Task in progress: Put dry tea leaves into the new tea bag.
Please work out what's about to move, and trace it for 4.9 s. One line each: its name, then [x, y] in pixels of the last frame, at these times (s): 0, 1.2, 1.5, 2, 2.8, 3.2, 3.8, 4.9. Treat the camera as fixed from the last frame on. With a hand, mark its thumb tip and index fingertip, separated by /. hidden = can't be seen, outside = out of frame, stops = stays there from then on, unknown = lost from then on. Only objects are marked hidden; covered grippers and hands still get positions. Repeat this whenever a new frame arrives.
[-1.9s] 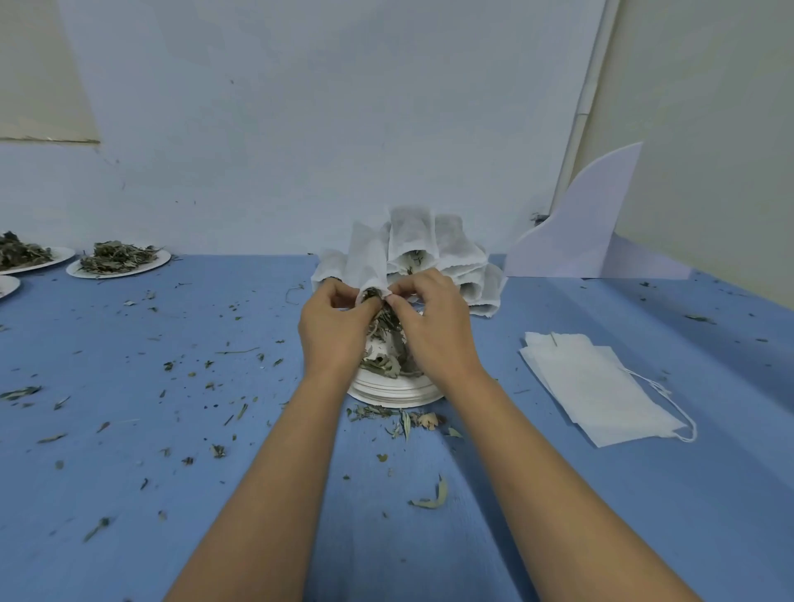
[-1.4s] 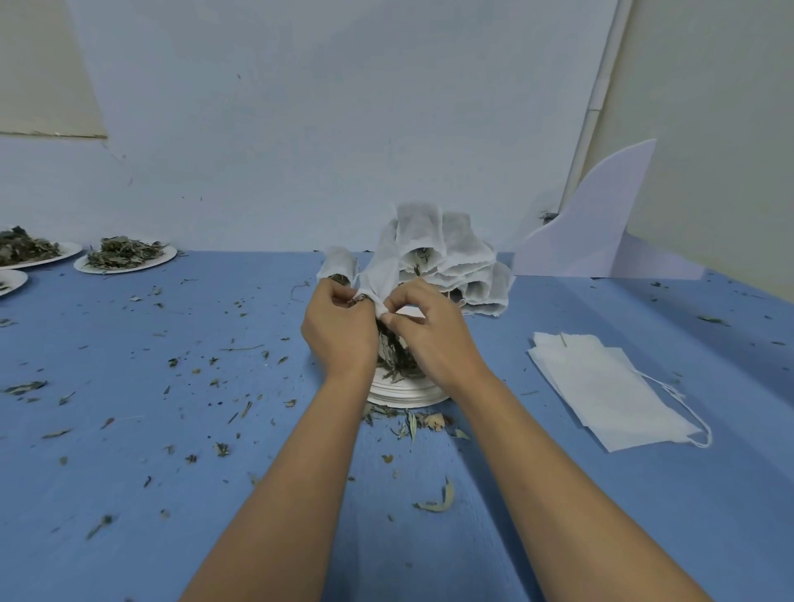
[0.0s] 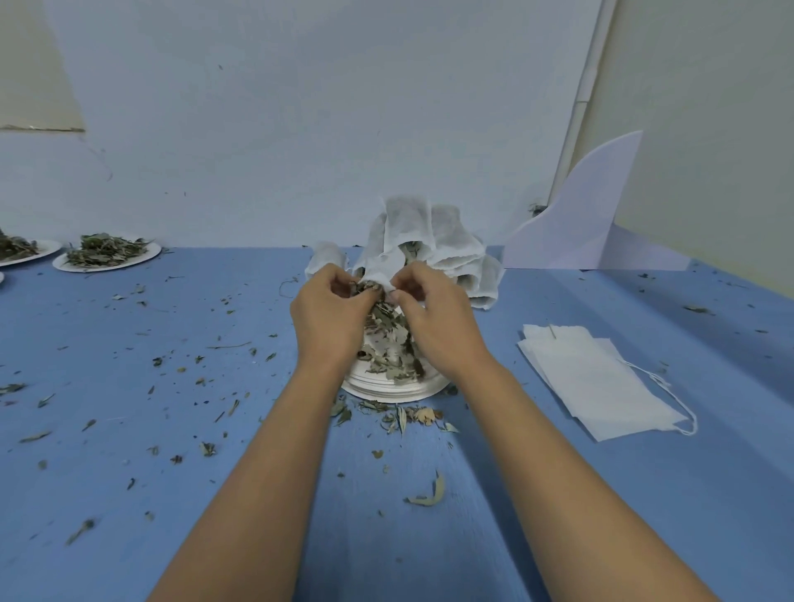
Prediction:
white tea bag: [383, 272] [395, 278] [365, 275] [392, 283] [374, 293] [390, 283] [335, 272] [321, 266]
pile of dry tea leaves: [388, 333] [400, 329] [385, 333] [392, 340] [386, 352] [386, 346] [386, 346] [413, 345]
left hand: [377, 288]/[362, 294] [400, 299]/[382, 300] [359, 299]/[351, 301] [387, 294]/[383, 269] [363, 290]/[354, 288] [376, 292]/[394, 263] [307, 276]/[324, 287] [289, 268]/[303, 279]
right hand: [390, 289]/[386, 288] [402, 288]/[401, 286] [388, 294]/[385, 293] [409, 283]/[407, 283] [390, 290]/[386, 285] [391, 289]/[391, 266] [357, 353]/[387, 278] [334, 382]/[327, 380]

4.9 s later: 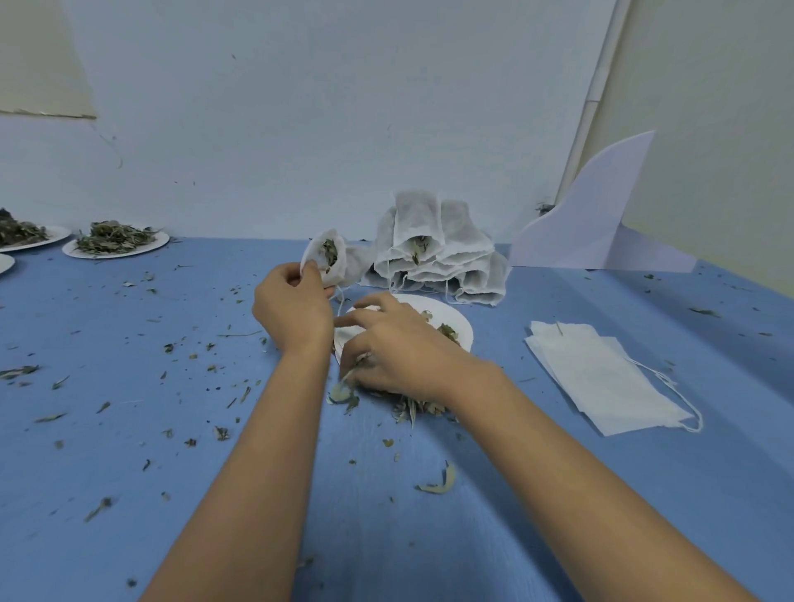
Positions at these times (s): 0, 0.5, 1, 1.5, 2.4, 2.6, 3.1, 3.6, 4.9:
white tea bag: [334, 257] [336, 257] [341, 263] [346, 264] [342, 268] [340, 269] [342, 270] [345, 273] [355, 269]
pile of dry tea leaves: [428, 335] [401, 324] [392, 319] [407, 324] [391, 318] [386, 325] [386, 327] [395, 330] [421, 304]
left hand: [303, 258]/[315, 269] [306, 258]/[316, 266] [313, 263]/[322, 272] [320, 266]/[329, 272] [316, 272]/[325, 279] [314, 272]/[323, 281] [315, 274]/[324, 282] [317, 278]/[324, 279] [402, 288]/[407, 279]
right hand: [345, 371]/[337, 370] [401, 299]/[391, 269] [378, 317]/[370, 312] [418, 320]/[387, 279] [388, 329]/[381, 281] [381, 323]/[363, 304] [392, 320]/[374, 314] [413, 336]/[377, 324] [411, 299]/[405, 284]

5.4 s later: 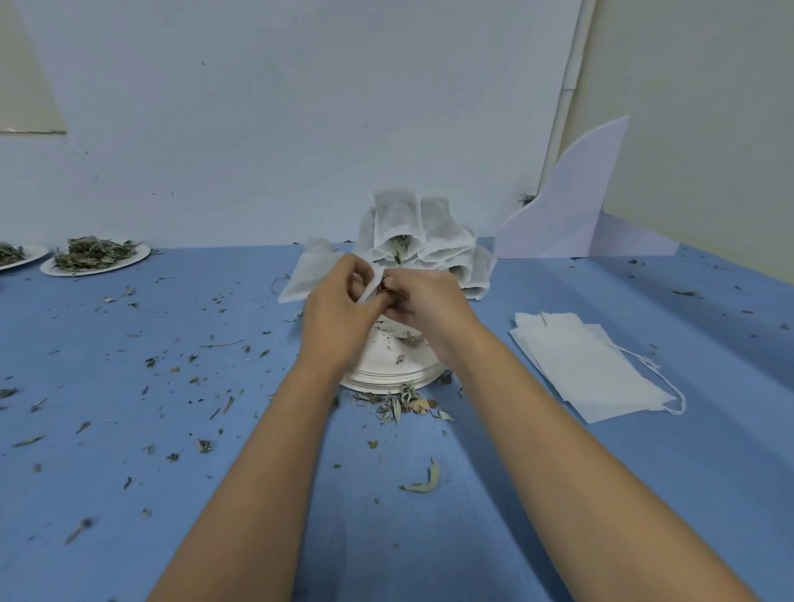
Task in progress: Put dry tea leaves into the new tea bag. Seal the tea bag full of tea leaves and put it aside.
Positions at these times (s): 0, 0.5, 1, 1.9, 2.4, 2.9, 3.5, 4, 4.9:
white tea bag: [316, 276] [362, 274] [340, 278] [363, 271] [375, 267] [368, 273] [382, 278] stops
left hand: [392, 293]/[376, 285] [381, 280]/[361, 278] [330, 280]/[327, 285] [360, 283]/[359, 273] [392, 286]/[388, 283] [357, 278]/[356, 270] [378, 294]/[380, 283] [396, 299]/[378, 276] [370, 285]/[366, 274]
right hand: [390, 288]/[373, 282] [392, 278]/[379, 276] [375, 331]/[389, 321] [399, 314]/[399, 314] [394, 282]/[382, 286] [399, 353]/[418, 352] [396, 282]/[382, 292] [394, 280]/[390, 271] [384, 292]/[397, 283]

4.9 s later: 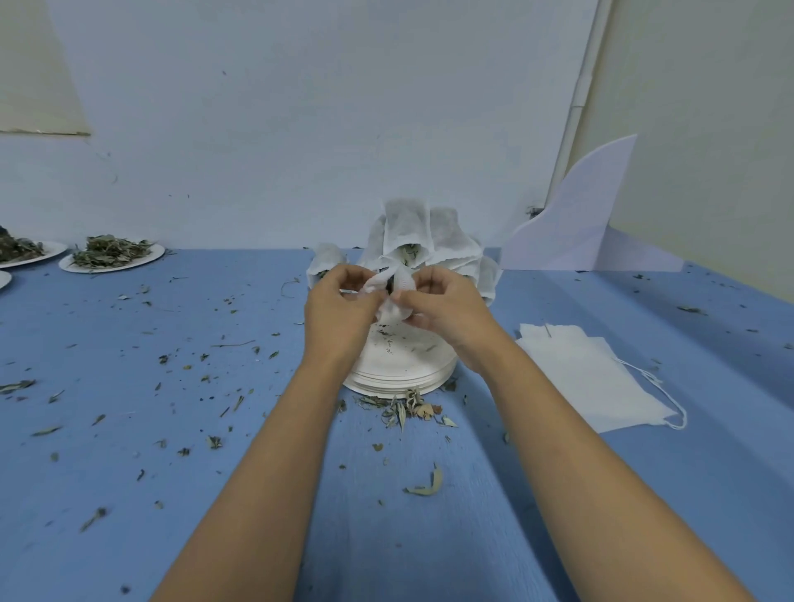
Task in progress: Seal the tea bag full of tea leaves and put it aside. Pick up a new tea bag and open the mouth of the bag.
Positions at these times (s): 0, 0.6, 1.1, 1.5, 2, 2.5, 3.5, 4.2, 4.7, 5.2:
white tea bag: [391, 289] [385, 263] [356, 276] [340, 219] [347, 251] stops
white tea bag: [593, 377] [593, 377] [593, 377] [593, 377] [593, 377] [593, 377] [536, 311] [392, 294] [374, 273] [385, 291]
left hand: [379, 291]/[376, 280] [349, 280]/[365, 260] [357, 279]/[345, 278] [329, 236]/[337, 228] [332, 258]/[333, 239] [364, 244]/[381, 236] [460, 313]/[479, 306] [369, 269]/[393, 279] [330, 241]/[332, 237] [368, 258]/[373, 249]
right hand: [392, 298]/[406, 290] [407, 276]/[394, 242] [381, 288]/[366, 305] [366, 245]/[343, 200] [352, 266]/[366, 244] [429, 251]/[423, 240] [540, 330]/[526, 333] [398, 268]/[398, 274] [479, 304]/[464, 301] [399, 257]/[404, 245]

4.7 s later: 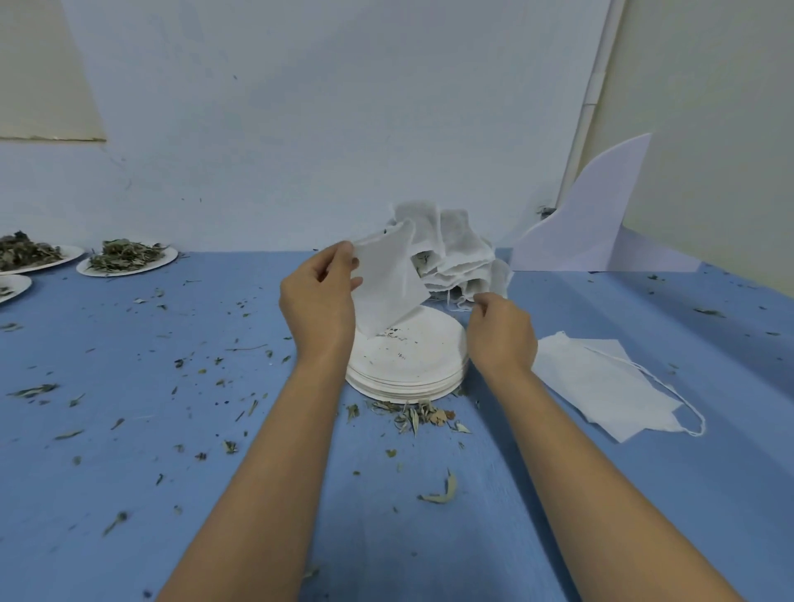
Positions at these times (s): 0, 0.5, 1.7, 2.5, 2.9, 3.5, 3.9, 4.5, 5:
white tea bag: [386, 278] [397, 295] [417, 278] [337, 269] [254, 266] [218, 263] [224, 259] [294, 271] [287, 285]
white paper plate: [128, 262] [128, 262] [128, 262] [128, 262] [128, 262] [128, 262] [126, 257] [208, 311] [228, 335]
pile of dry tea leaves: [127, 256] [127, 256] [127, 256] [127, 256] [127, 256] [127, 256] [124, 251] [203, 304] [223, 327]
left hand: [342, 246]/[344, 243] [380, 263]/[385, 254] [398, 283]/[393, 284] [300, 277]/[306, 282] [226, 265]/[236, 252] [134, 280]/[136, 275] [141, 280]/[143, 277] [239, 334]/[241, 338] [133, 311]/[150, 321]
right hand: [491, 308]/[475, 304] [411, 262]/[416, 250] [436, 278]/[430, 273] [342, 279]/[349, 280] [271, 265]/[276, 218] [235, 256]/[224, 250] [238, 252]/[228, 250] [299, 281]/[289, 269] [299, 297]/[291, 284]

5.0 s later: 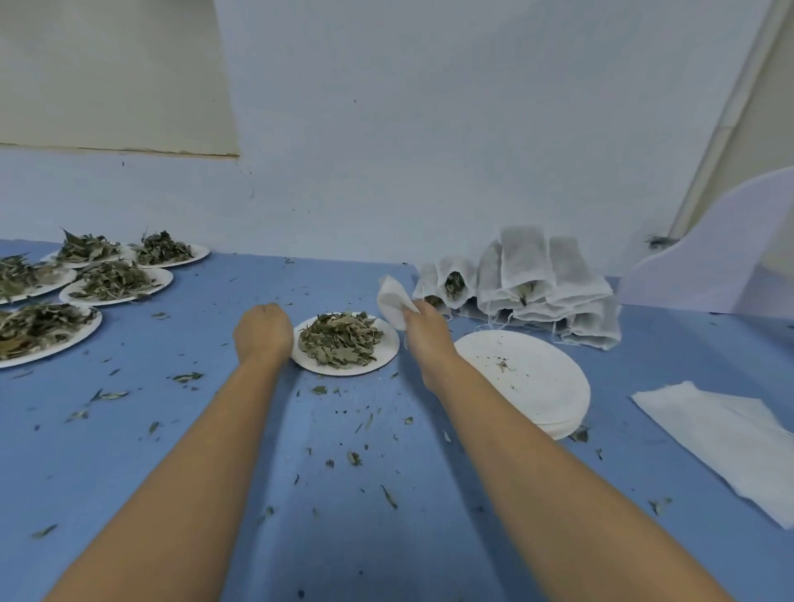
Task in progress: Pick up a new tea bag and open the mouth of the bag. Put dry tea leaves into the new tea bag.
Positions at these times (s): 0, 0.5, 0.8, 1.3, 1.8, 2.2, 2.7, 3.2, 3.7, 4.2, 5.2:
white tea bag: [395, 302] [402, 312] [470, 276] [587, 333] [548, 292] [464, 289] [445, 289] [446, 299] [443, 314] [394, 294] [458, 314]
white paper plate: [345, 346] [353, 344] [418, 311] [542, 375] [545, 389] stops
pile of dry tea leaves: [341, 339] [350, 337] [415, 304] [543, 369] [548, 380] [548, 380] [548, 380] [548, 380] [512, 367] stops
left hand: [266, 315]/[274, 324] [278, 320]/[289, 326] [324, 278]/[341, 286] [433, 327]/[448, 346] [512, 295]/[506, 271] [438, 297]/[435, 277] [423, 306]/[432, 321] [423, 308]/[428, 312] [417, 310]/[425, 339] [354, 294]/[383, 312] [432, 308]/[448, 328]
right hand: [411, 317]/[400, 302] [417, 318]/[405, 311] [489, 279]/[478, 277] [613, 344]/[590, 337] [578, 305]/[559, 275] [495, 293]/[475, 248] [449, 310]/[438, 309] [436, 318]/[438, 293] [468, 373]/[473, 322] [485, 370]/[488, 330] [502, 357]/[490, 352]

